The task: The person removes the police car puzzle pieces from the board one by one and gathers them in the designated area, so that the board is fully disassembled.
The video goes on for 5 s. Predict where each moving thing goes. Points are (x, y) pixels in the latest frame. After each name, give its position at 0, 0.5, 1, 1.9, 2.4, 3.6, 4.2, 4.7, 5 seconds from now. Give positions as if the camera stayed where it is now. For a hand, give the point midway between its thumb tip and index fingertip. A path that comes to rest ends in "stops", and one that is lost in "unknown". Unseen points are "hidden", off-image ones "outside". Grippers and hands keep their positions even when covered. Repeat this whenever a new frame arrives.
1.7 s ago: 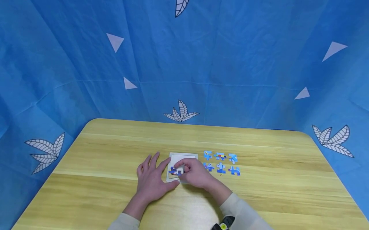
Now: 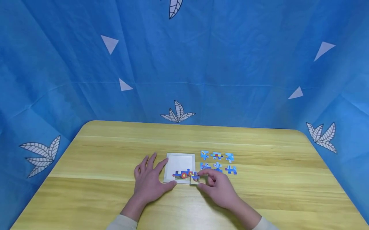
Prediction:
blue and beige corner puzzle piece: (195, 178) (205, 180) (205, 181) hidden hidden hidden hidden hidden hidden
right hand: (198, 179) (207, 182) (207, 183) (188, 173) stops

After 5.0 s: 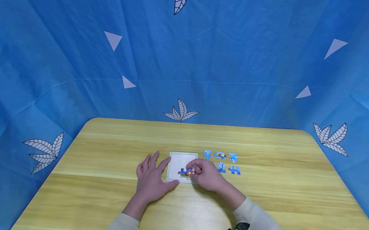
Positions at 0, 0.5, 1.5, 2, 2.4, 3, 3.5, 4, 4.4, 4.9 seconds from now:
wide edge puzzle piece with orange wheel: (186, 172) (185, 172) (201, 174) (219, 180) (223, 184) (223, 184) hidden hidden hidden hidden
right hand: (190, 172) (187, 174) (203, 176) (220, 181) (224, 184) (223, 184) (208, 178) (196, 176) (195, 175) (192, 172)

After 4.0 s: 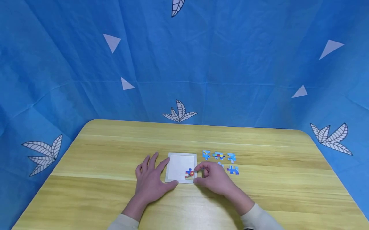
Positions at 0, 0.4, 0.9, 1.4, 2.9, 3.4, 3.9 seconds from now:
corner puzzle piece with orange wheel: (190, 173) (190, 173) (187, 171) (187, 171) (199, 174) (219, 177) hidden
right hand: (195, 176) (194, 175) (191, 173) (191, 172) (202, 176) (222, 179) unknown

